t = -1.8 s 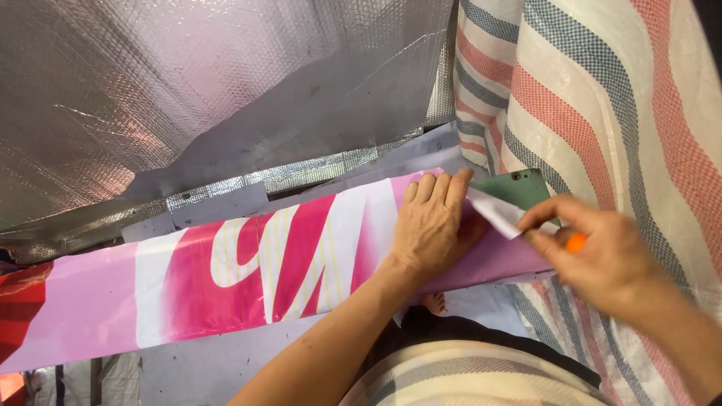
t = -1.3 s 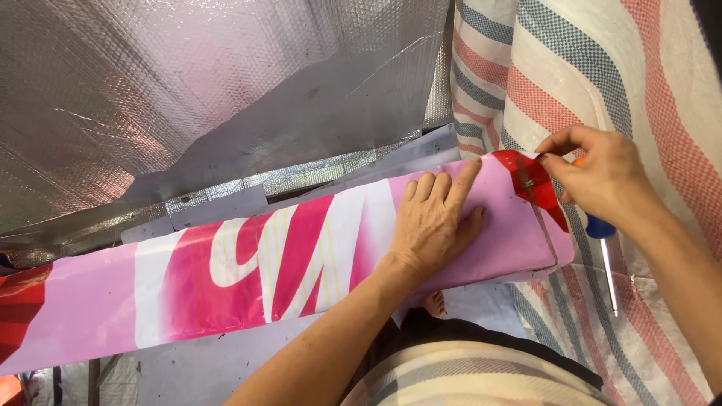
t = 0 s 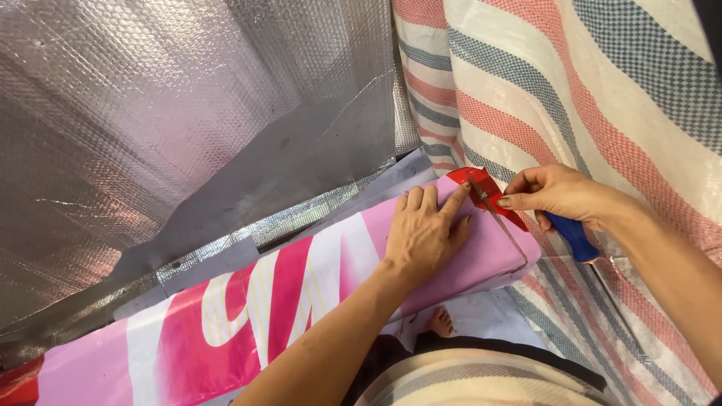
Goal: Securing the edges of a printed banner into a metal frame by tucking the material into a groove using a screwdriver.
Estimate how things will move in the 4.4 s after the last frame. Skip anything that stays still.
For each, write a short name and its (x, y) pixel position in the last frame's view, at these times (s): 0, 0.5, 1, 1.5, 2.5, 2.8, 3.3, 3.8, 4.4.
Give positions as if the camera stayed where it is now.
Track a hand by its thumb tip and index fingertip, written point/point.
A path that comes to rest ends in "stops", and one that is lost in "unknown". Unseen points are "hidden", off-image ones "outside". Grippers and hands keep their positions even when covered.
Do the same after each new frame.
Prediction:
blue-handled screwdriver: (589, 259) (576, 257) (570, 262) (561, 250) (604, 290) (600, 292) (595, 290) (579, 282) (576, 270)
pink printed banner: (282, 302) (277, 300) (277, 305) (276, 305) (274, 295) (273, 296) (273, 290) (279, 279) (277, 281)
left hand: (469, 218)/(463, 180) (466, 216)/(450, 176) (463, 212)/(448, 183) (462, 216)/(441, 176) (461, 204)/(462, 206) (466, 200)/(460, 204) (459, 196)/(448, 189) (457, 192)/(450, 188) (463, 192)/(455, 186)
right hand: (506, 206)/(507, 203) (505, 203)/(508, 205) (501, 204)/(506, 205) (487, 188)/(490, 178) (492, 253)/(493, 237) (497, 255)/(494, 236) (491, 251)/(481, 226) (501, 222)/(498, 201) (505, 208)/(499, 185)

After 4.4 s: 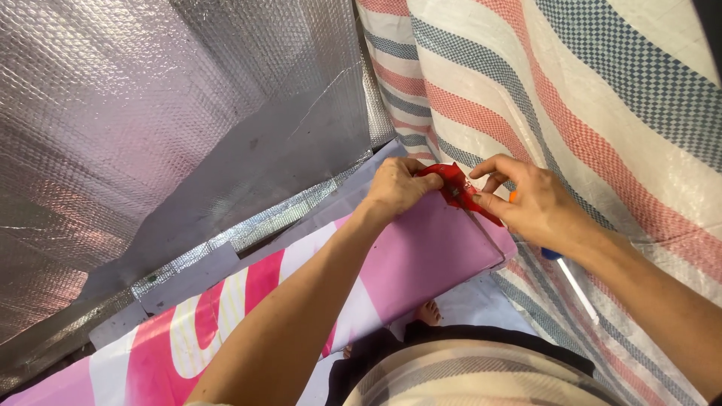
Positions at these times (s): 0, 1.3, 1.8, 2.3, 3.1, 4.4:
blue-handled screwdriver: (555, 255) hidden (582, 249) (582, 256) hidden (556, 271)
pink printed banner: (257, 293) (263, 281) (264, 293) (261, 308) (267, 310) (271, 311)
left hand: (440, 184)/(433, 178) (443, 184)/(436, 180) (442, 188)/(439, 180) (447, 200)/(448, 199) (444, 212)/(448, 191) (377, 171)/(429, 168)
right hand: (482, 198)/(474, 175) (475, 213)/(460, 184) (479, 220)/(469, 213) (484, 228)/(479, 220) (487, 224)/(466, 200) (476, 214)/(470, 177)

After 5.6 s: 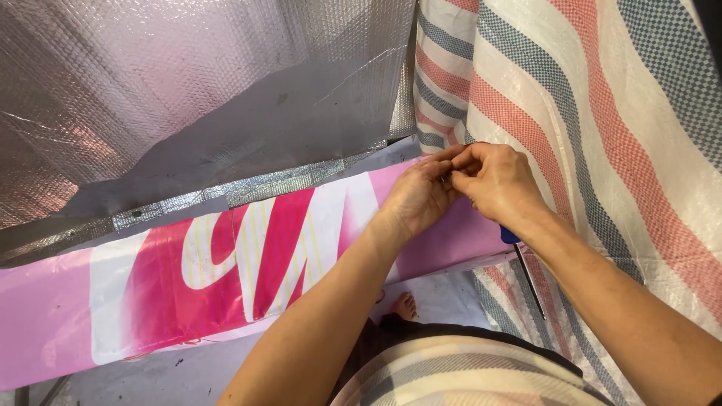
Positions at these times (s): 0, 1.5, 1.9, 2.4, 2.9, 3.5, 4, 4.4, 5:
blue-handled screwdriver: (512, 240) (547, 256) (543, 258) (545, 260) (545, 259) (544, 258) (551, 259) (563, 256) (551, 242)
pink printed banner: (276, 256) (275, 261) (269, 258) (272, 249) (270, 251) (271, 252) (275, 252) (272, 243) (274, 236)
left hand: (446, 160)/(458, 144) (447, 159)/(463, 159) (471, 161)/(468, 158) (469, 174)/(463, 159) (467, 160)/(476, 165) (484, 162)/(479, 172) (479, 177)/(473, 171) (474, 168)/(472, 162) (476, 166)/(477, 164)
right hand: (457, 175)/(457, 165) (506, 193)/(500, 181) (504, 189)/(495, 180) (504, 189)/(495, 181) (505, 189)/(497, 180) (508, 187)/(505, 180) (511, 188)/(510, 183) (513, 192)/(518, 183) (510, 178)/(508, 169)

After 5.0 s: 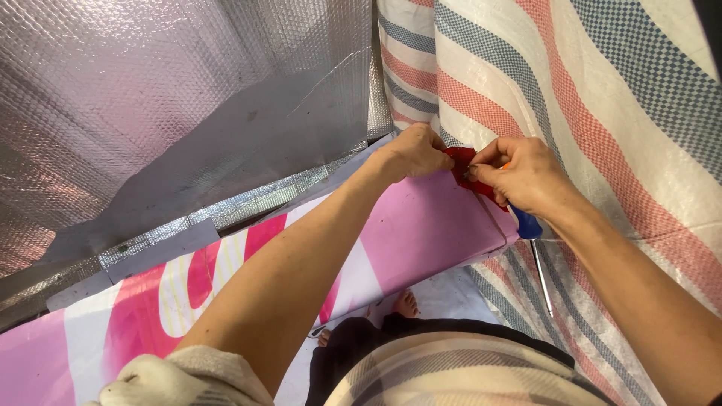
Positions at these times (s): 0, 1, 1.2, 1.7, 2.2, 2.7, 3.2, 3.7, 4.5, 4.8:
blue-handled screwdriver: (530, 235) (527, 237) (528, 236) (524, 233) (523, 231) (523, 230) (522, 224) stops
right hand: (483, 174)/(481, 166) (467, 177)/(474, 166) (465, 179)/(473, 167) (466, 181)/(472, 168) (467, 172)/(473, 163) (465, 172)/(472, 164) (466, 171)/(470, 161) (465, 170)/(466, 160) (462, 172)/(463, 162) (462, 175)/(461, 162)

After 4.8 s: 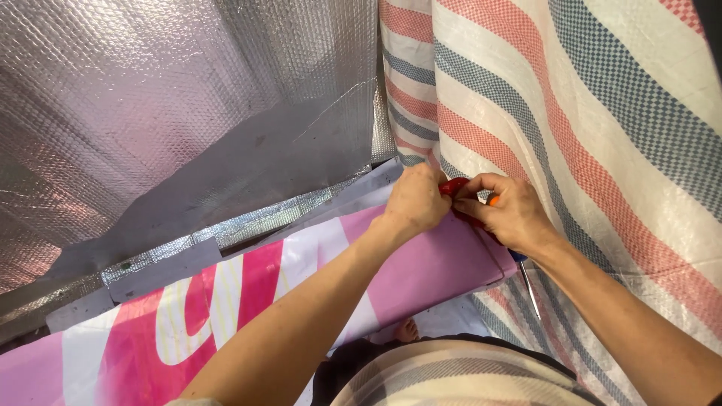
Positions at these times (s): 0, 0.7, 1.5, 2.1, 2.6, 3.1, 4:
pink printed banner: (255, 295) (256, 296) (257, 307) (246, 310) (252, 315) (256, 319) (258, 307)
left hand: (438, 197)/(445, 191) (444, 193)/(437, 191) (434, 202)/(435, 197) (433, 210)/(434, 200) (435, 206)/(436, 201) (437, 198)/(430, 193) (440, 198)/(445, 190)

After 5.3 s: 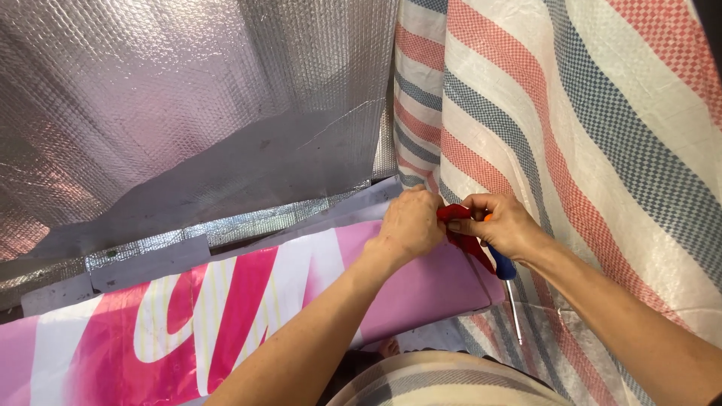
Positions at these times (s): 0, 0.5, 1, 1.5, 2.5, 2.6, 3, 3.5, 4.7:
blue-handled screwdriver: (507, 274) (492, 222) (498, 229) (528, 279) (527, 278) (525, 277) (528, 269) (523, 273) (530, 269)
pink printed banner: (243, 314) (245, 311) (258, 303) (256, 305) (256, 302) (256, 300) (252, 306) (249, 299) (259, 292)
left hand: (430, 225)/(437, 217) (441, 222)/(443, 221) (452, 222)/(451, 218) (444, 218)/(449, 211) (453, 216)/(451, 214) (455, 221)/(450, 215) (442, 218)/(442, 210) (442, 224)/(442, 213) (452, 222)/(445, 211)
right hand: (451, 229)/(457, 220) (461, 225)/(464, 217) (473, 218)/(470, 211) (466, 228)/(478, 225) (460, 221)/(468, 221) (458, 222)/(467, 221) stops

